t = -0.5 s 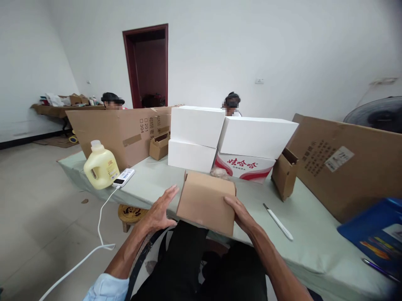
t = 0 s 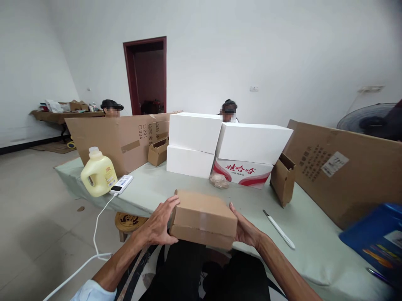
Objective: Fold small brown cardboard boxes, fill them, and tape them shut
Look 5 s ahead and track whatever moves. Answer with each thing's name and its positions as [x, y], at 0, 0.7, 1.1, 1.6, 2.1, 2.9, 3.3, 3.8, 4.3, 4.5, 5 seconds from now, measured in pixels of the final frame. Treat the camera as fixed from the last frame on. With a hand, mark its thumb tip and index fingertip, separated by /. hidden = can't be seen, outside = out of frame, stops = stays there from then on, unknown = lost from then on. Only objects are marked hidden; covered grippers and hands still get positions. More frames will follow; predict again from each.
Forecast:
small brown cardboard box: [203, 219] [196, 205] [196, 205] [195, 206] [195, 207] [195, 209] stops
white utility knife: [280, 230] [273, 224] [229, 202] [214, 206] [213, 207] [209, 211] [203, 205] [213, 212] [209, 208] [207, 207] [229, 202]
strip of clear tape: [203, 222] [194, 195] [194, 195] [192, 197] [191, 197] [193, 200] [196, 204] [194, 200] [193, 199] [193, 199] [191, 196]
left hand: [175, 237]/[181, 200] [176, 221]/[173, 197] [177, 223]/[171, 204] [176, 225]/[169, 207] [175, 227]/[168, 213] [175, 228]/[170, 212] [177, 230]/[170, 216] [176, 229]/[171, 213] [175, 229]/[172, 212] [175, 229]/[172, 211] [173, 230]/[171, 204]
right hand: [226, 204]/[213, 216] [275, 226]/[274, 232] [233, 204]/[230, 206] [220, 206]/[216, 211] [221, 207]/[220, 214] [219, 212]/[213, 215] [209, 205]/[211, 222] [222, 211]/[221, 216] [217, 207]/[220, 212] [214, 205]/[221, 212] [235, 204]/[236, 206]

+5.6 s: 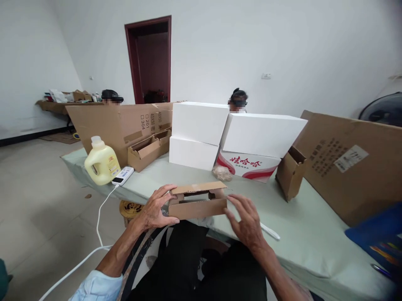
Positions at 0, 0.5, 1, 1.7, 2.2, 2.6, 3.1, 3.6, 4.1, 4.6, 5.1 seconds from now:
small brown cardboard box: [197, 201] [197, 201] [196, 202] [200, 200] [198, 200] [193, 200] [190, 203] stops
strip of clear tape: [195, 186] [194, 189] [192, 189] hidden hidden [189, 186] [190, 189] [190, 191] stops
left hand: [176, 219]/[177, 200] [180, 201]/[181, 201] [191, 202]/[194, 200] [195, 192]/[196, 198] [196, 198]/[195, 205] [188, 191]/[186, 195] [193, 185]/[188, 187] [191, 192]/[190, 189] [192, 193]/[191, 190] [191, 197]/[192, 196] [193, 195]/[194, 201]
right hand: [227, 208]/[227, 197] [205, 213]/[207, 200] [204, 212]/[205, 201] [203, 206]/[205, 192] [202, 206]/[203, 192] [202, 210]/[203, 196] [202, 216]/[203, 202] [202, 217]/[203, 203] [202, 217]/[203, 203] [203, 215]/[204, 198] [206, 199]/[204, 196]

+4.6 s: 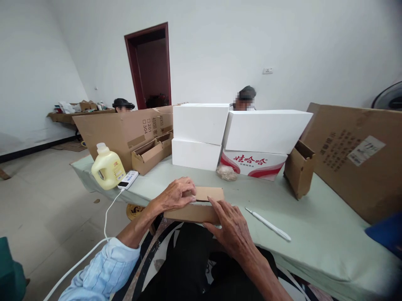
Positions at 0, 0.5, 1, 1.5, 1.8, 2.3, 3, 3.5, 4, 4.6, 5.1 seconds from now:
small brown cardboard box: [193, 206] [193, 207] [191, 211] [194, 209] [199, 210] [206, 209] [205, 209] [207, 209] [207, 210] [209, 210] [203, 200]
strip of clear tape: [192, 193] [191, 194] [189, 195] [191, 182] [188, 177] [196, 190] [202, 192] [227, 170] [233, 174] [231, 175] hidden
left hand: [194, 198]/[194, 197] [195, 196]/[197, 202] [191, 189]/[189, 194] [193, 177]/[188, 182] [191, 173]/[185, 175] [192, 181]/[190, 185] [205, 182]/[199, 186] [228, 164]/[226, 167] [230, 172]/[230, 174] [227, 177]/[229, 175] [217, 175]/[217, 172]
right hand: [207, 216]/[207, 198] [209, 200]/[207, 196] [211, 202]/[206, 202] [218, 209]/[211, 205] [222, 210]/[215, 207] [224, 211]/[222, 199] [222, 221]/[222, 207] [222, 222]/[224, 208] [222, 223]/[222, 209] [221, 221]/[223, 208] [219, 198]/[215, 189]

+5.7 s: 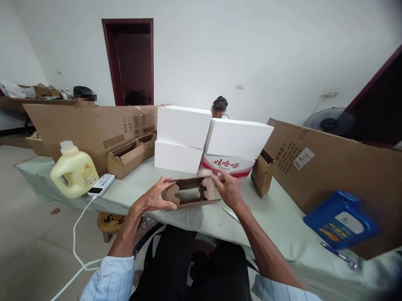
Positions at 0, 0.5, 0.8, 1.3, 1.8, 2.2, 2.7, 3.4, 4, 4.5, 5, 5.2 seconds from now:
small brown cardboard box: [190, 192] [187, 191] [188, 198] [190, 208] [198, 206] [194, 204] [193, 199] [193, 203] [195, 205] [193, 203] [198, 206] [201, 211]
white utility knife: [231, 215] [244, 218] [255, 225] stops
left hand: [177, 207]/[179, 182] [171, 209]/[179, 179] [165, 212]/[178, 186] [163, 228]/[181, 195] [165, 229]/[175, 192] [173, 203]/[159, 178] [178, 187]/[157, 165] [177, 187]/[165, 177] [181, 192]/[168, 168] [178, 200]/[164, 171] [179, 190]/[160, 163] [180, 186]/[168, 164]
right hand: [213, 176]/[212, 170] [251, 227]/[250, 229] [237, 209]/[234, 199] [204, 222]/[199, 202] [220, 215]/[228, 207] [217, 206]/[223, 205] [215, 211]/[215, 215] [225, 226]/[215, 215] [231, 233]/[220, 214] [215, 229]/[210, 220] [214, 231]/[220, 246] [219, 232]/[224, 247]

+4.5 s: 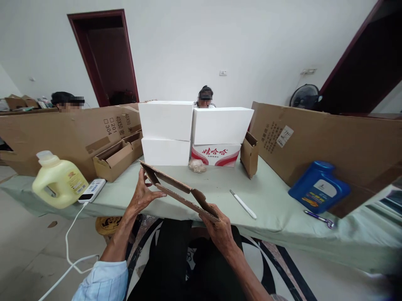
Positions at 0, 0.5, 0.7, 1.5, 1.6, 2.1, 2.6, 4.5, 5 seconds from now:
small brown cardboard box: [180, 192] [184, 195] [188, 199] [292, 148] [282, 150] [257, 154] [260, 149] [256, 152] [256, 152]
left hand: [166, 192]/[150, 167] [167, 182]/[145, 160] [169, 179]/[153, 159] [174, 200]/[173, 198] [176, 202]/[175, 201] [179, 204]/[178, 203] [178, 204]/[178, 204] [138, 166]/[132, 159] [119, 162]/[109, 159]
right hand: [204, 213]/[199, 206] [202, 215]/[209, 228] [206, 215]/[213, 228] [296, 172]/[294, 178] [285, 170]/[284, 174] [257, 164]/[255, 163] [258, 168]/[262, 164] unknown

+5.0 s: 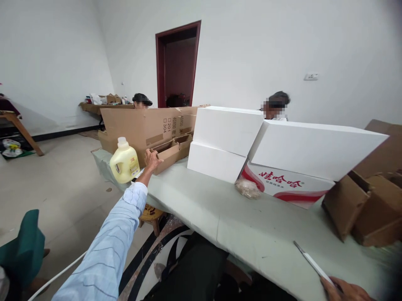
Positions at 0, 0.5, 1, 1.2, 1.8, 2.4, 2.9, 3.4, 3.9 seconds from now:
small brown cardboard box: [163, 156] [175, 170] [220, 216] [222, 224] [227, 217] [224, 228] [222, 225] [218, 230] [220, 229]
left hand: [166, 161]/[159, 156] [173, 176]/[166, 173] [198, 217]/[186, 206] [200, 219]/[189, 204] [194, 244]/[203, 204] [201, 229]/[204, 207] [204, 206]/[205, 203] [203, 210]/[206, 205] [209, 206]/[209, 207]

